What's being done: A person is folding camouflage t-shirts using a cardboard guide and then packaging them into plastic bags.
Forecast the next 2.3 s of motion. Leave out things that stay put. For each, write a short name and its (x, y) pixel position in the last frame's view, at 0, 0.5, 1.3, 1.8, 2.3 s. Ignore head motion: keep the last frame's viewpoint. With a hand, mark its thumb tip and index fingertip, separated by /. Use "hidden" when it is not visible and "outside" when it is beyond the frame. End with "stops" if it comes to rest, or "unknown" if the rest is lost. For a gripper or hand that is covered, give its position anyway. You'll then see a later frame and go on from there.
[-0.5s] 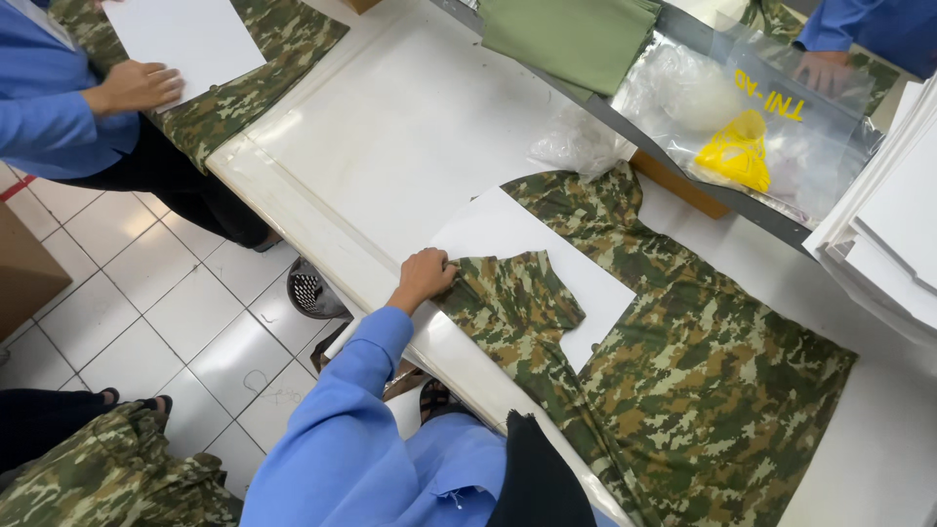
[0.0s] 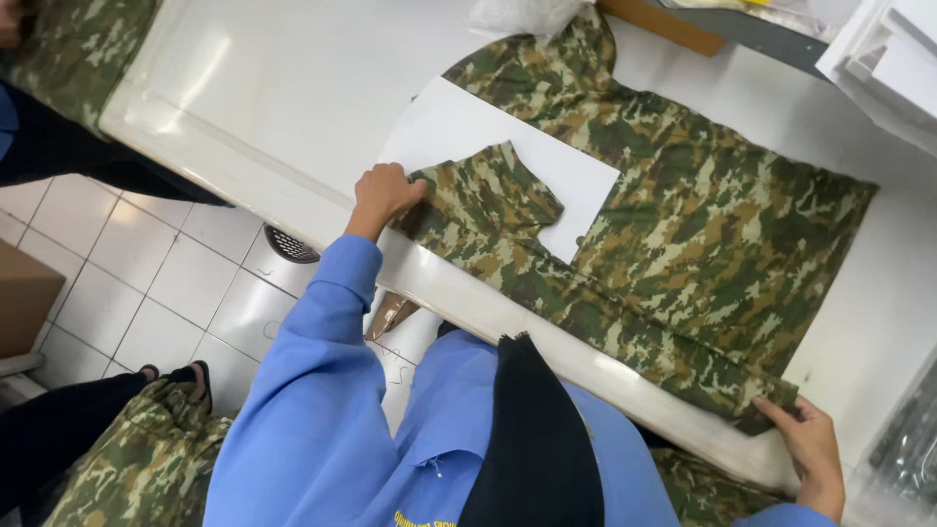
camouflage t-shirt: (644, 234) (637, 234) (636, 239) (619, 228) (583, 231)
left hand: (417, 194)/(394, 198) (479, 167)/(461, 165) (576, 58)/(603, 26) (462, 225)/(482, 217) (432, 180)/(425, 176)
right hand: (759, 403)/(803, 410) (820, 397)/(820, 400) (857, 246)/(872, 233) (835, 373)/(813, 366) (451, 181)/(456, 174)

